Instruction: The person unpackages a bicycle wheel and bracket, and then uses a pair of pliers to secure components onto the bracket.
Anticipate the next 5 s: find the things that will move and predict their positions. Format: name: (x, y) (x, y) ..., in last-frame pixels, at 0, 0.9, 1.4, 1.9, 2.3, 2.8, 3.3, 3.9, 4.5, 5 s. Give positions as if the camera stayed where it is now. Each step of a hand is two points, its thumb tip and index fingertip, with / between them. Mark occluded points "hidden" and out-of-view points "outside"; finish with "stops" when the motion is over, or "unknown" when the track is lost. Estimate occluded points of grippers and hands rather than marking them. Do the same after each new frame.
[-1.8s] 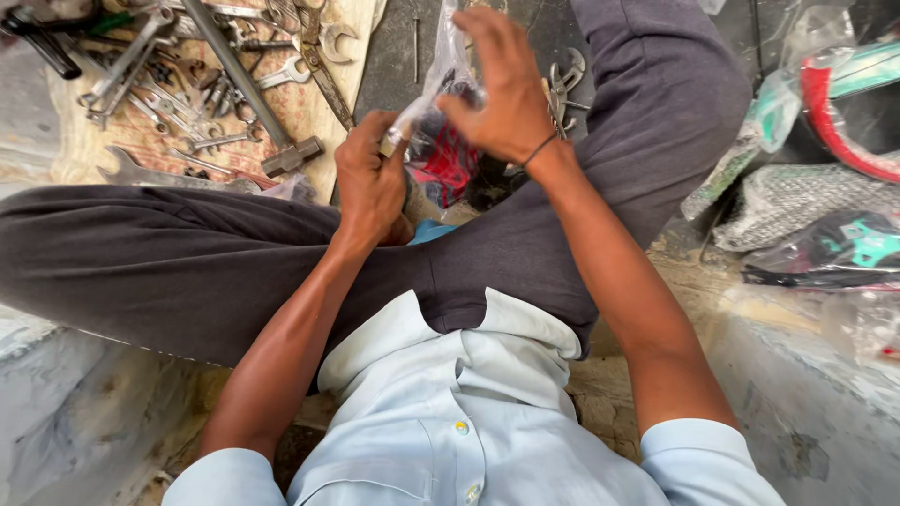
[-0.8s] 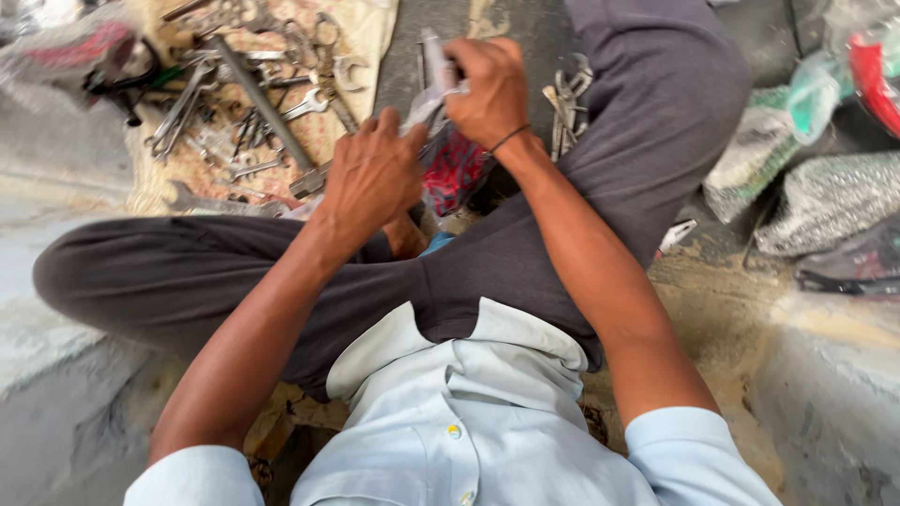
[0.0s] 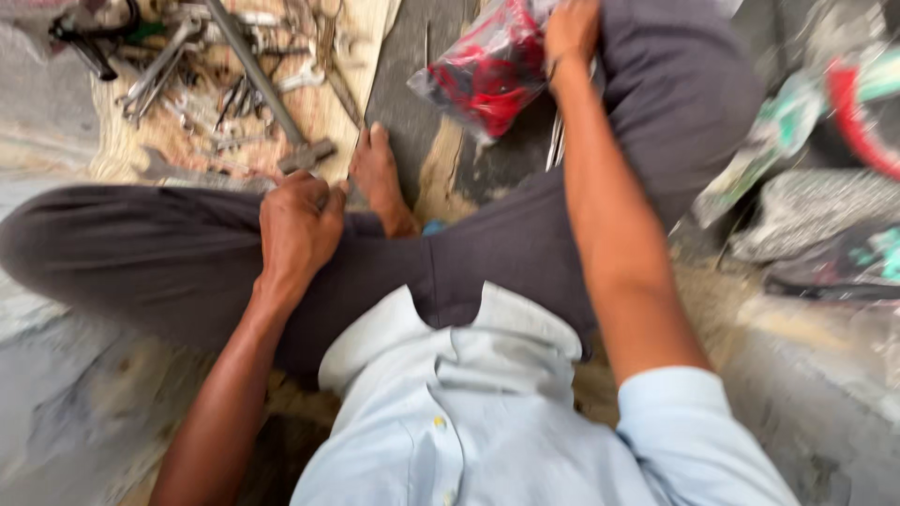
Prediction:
clear plastic bag with red print: (485, 77) (480, 111) (449, 50) (439, 53) (418, 47) (216, 71) hidden hidden hidden hidden
small clear hardware packet: hidden hidden hidden hidden hidden (470, 65) (486, 35) (423, 109) (412, 119) (416, 142)
left hand: (344, 192)/(331, 202) (339, 47)/(325, 22) (388, 51)/(412, 63) outside/(394, 21) (352, 20)/(352, 34) (306, 16)/(302, 28) (300, 52)/(299, 53) (400, 112)/(424, 107) (409, 122)/(423, 119) (428, 132)/(447, 140)
right hand: (546, 22)/(546, 17) (468, 94)/(494, 50) (447, 22)/(457, 7) (461, 21)/(472, 1) unknown

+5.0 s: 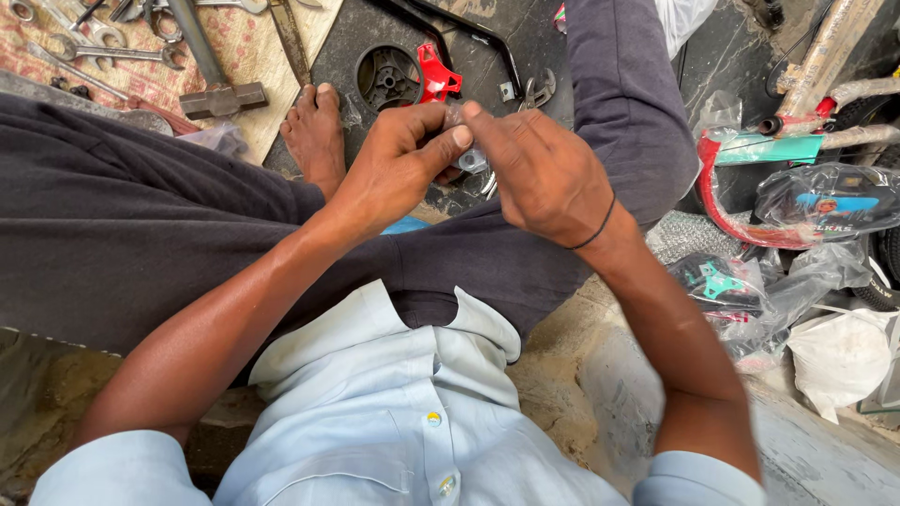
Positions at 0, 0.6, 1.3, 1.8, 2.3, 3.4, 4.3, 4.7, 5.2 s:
small clear hardware packet: (464, 141) (476, 90) (416, 67) (416, 81) (416, 77) (410, 86) (412, 76) (401, 69) (396, 73)
small metal washers: hidden hidden hidden hidden hidden (438, 103) (438, 85) (443, 81) (433, 85)
left hand: (470, 131)/(477, 140) (468, 100)/(465, 102) (420, 63)/(414, 69) (419, 65)/(408, 74) (411, 57)/(387, 72) (411, 76)/(416, 76) (398, 75)/(403, 69) (417, 68)/(412, 66) (410, 75)/(409, 53)
right hand: (492, 141)/(481, 93) (506, 82)/(517, 45) (430, 76)/(437, 65) (428, 65)/(423, 70) (453, 40)/(419, 65) (446, 45)/(406, 68) (426, 44)/(410, 59) (460, 31)/(414, 58) (455, 30)/(403, 58)

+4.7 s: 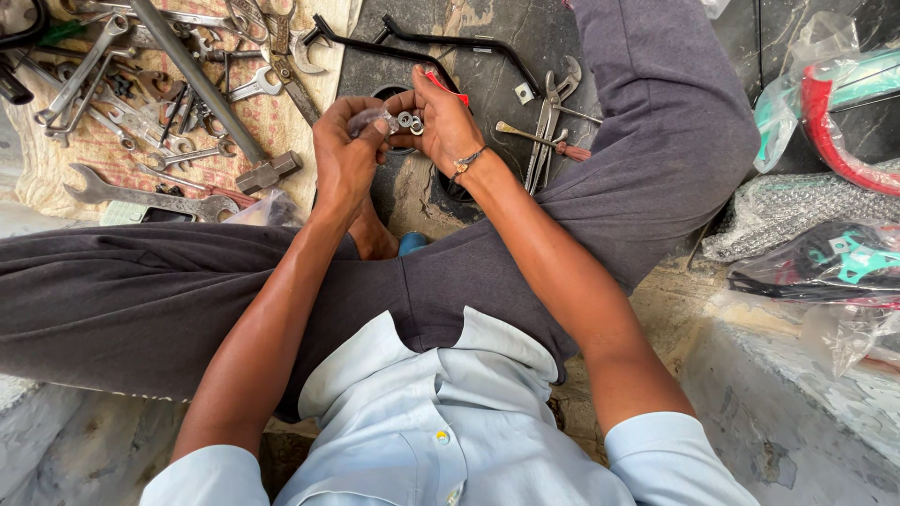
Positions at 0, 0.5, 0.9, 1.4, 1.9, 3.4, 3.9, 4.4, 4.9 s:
black plastic training wheel: (390, 101) (390, 101) (390, 101) (390, 101) (400, 119) (351, 55) (235, 126) (311, 97) (350, 97)
bent black metal bracket: (470, 42) (470, 42) (470, 42) (470, 42) (438, 50) (427, 139) (336, 246) (352, 228) (361, 222)
small metal washers: (411, 122) (404, 127) (405, 124) (454, 74) (496, 31) stops
left hand: (386, 118)/(382, 117) (387, 124)/(382, 105) (372, 117)/(371, 105) (324, 122)/(265, 88) (419, 159)/(386, 76) (375, 87)/(339, 53) (332, 144)/(354, 157) (353, 134)/(377, 137) (402, 143)/(408, 182)
right hand: (424, 67)/(391, 106) (418, 68)/(382, 109) (406, 78)/(387, 107) (492, 38)/(487, 28) (457, 57)/(459, 39) (430, 144)/(427, 115) (454, 122)/(450, 139) (526, 53)/(528, 29) (509, 23)/(511, 16)

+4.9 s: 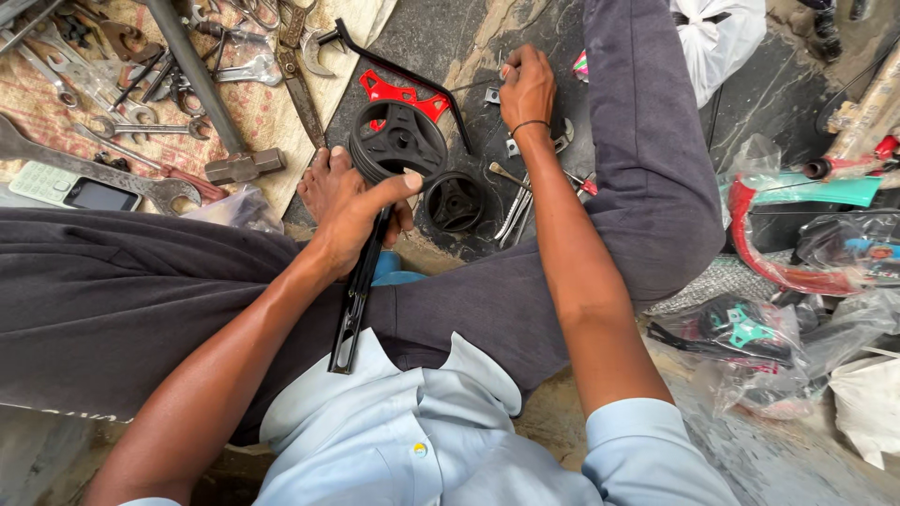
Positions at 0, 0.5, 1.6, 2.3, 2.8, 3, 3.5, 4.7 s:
black plastic training wheel: (398, 143) (334, 205) (294, 329) (272, 215) (257, 263) (264, 292) (263, 314) (397, 297)
bent black metal bracket: (367, 260) (328, 305) (225, 439) (286, 319) (268, 363) (262, 384) (251, 400) (283, 424)
left hand: (413, 179)/(405, 214) (413, 193)/(410, 219) (422, 318)/(416, 271) (388, 224)/(391, 236) (395, 237)/(402, 228) (403, 253)/(406, 235) (386, 247)/(400, 256) (432, 305)/(392, 279)
right hand: (511, 67)/(515, 63) (499, 83)/(509, 78) (435, 239)/(440, 222) (503, 90)/(510, 80) (472, 159)/(473, 145) (453, 202)/(450, 185) (433, 223)/(424, 216) (435, 287)/(440, 271)

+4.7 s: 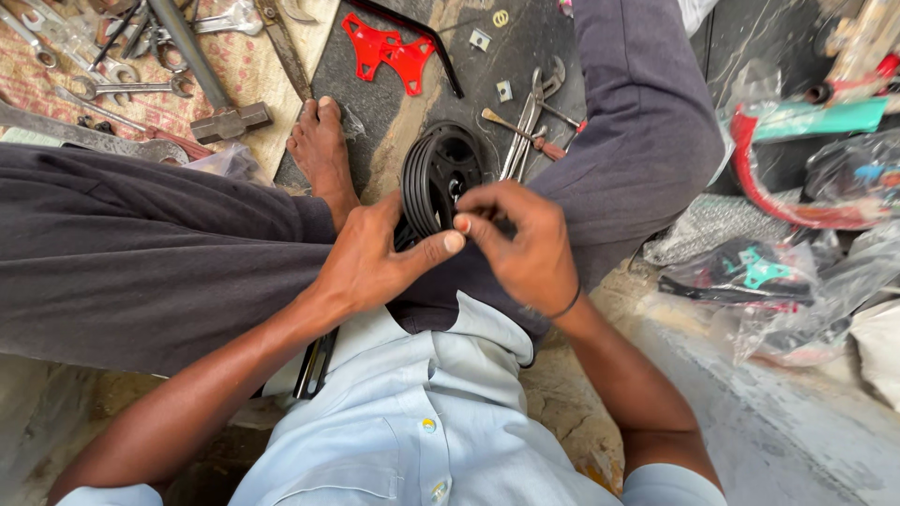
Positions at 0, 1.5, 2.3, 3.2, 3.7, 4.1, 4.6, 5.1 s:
black plastic training wheel: (444, 180) (205, 20) (527, 170) (491, 176) (489, 173) (492, 183) (467, 150) (475, 155)
bent black metal bracket: (319, 354) (195, 172) (367, 206) (307, 192) (304, 190) (296, 182) (303, 170) (296, 173)
pink-handled pliers: hidden (542, 247) (714, 297) (553, 274) (547, 269) (535, 272) (549, 280) (534, 252)
left hand: (457, 244)/(411, 227) (226, 119)/(219, 122) (520, 200)/(515, 164) (482, 206)/(452, 168) (480, 205)/(442, 182) (479, 210)/(436, 189) (453, 182)/(426, 160) (464, 174)/(427, 165)
right hand: (459, 226)/(463, 209) (593, 244)/(591, 245) (665, 344)/(683, 344) (538, 316)/(545, 308) (530, 308)/(540, 306) (522, 304)/(526, 310) (529, 325)/(521, 306) (527, 281)/(535, 251)

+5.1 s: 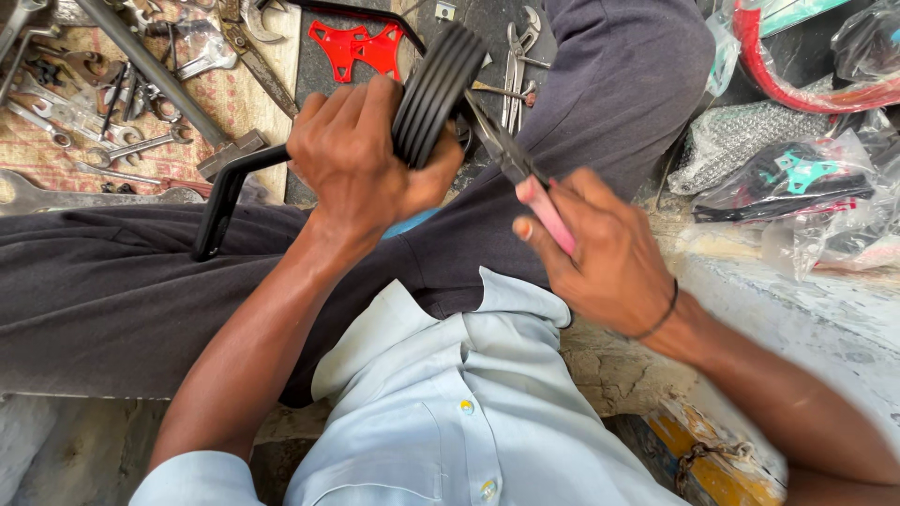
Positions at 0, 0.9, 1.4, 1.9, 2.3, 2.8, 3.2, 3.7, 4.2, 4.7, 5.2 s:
black plastic training wheel: (439, 96) (460, 94) (462, 108) (473, 117) (475, 122) (292, 37) (90, 14) outside (442, 136) (473, 151) (450, 159)
bent black metal bracket: (264, 157) (294, 147) (296, 131) (304, 131) (302, 122) (241, 133) (185, 143) (230, 136) (239, 212) (273, 207) (285, 215)
red three-pronged hub cap: (381, 49) (381, 49) (381, 49) (381, 49) (381, 49) (381, 49) (381, 49) outside (393, 213) (416, 216) (428, 177)
pink-handled pliers: (525, 183) (541, 223) (542, 216) (543, 217) (542, 227) (556, 165) outside outside stops
left hand: (434, 120)/(392, 119) (460, 191)/(438, 59) (477, 196)/(434, 82) (481, 202)/(431, 88) (483, 202)/(435, 104) (346, 89)/(284, 25) (91, 8)/(134, 30) (54, 3)/outside (412, 196)/(401, 138) (475, 253)/(432, 162) (486, 240)/(447, 112)
right hand: (529, 218)/(533, 185) (647, 355)/(501, 252) (648, 334)/(512, 267) (637, 334)/(524, 267) (613, 335)/(528, 285) (561, 256)/(527, 206) (457, 38)/(481, 5) (415, 35)/(419, 25) (528, 210)/(527, 173) (509, 225)/(536, 156) (505, 222)/(507, 162)

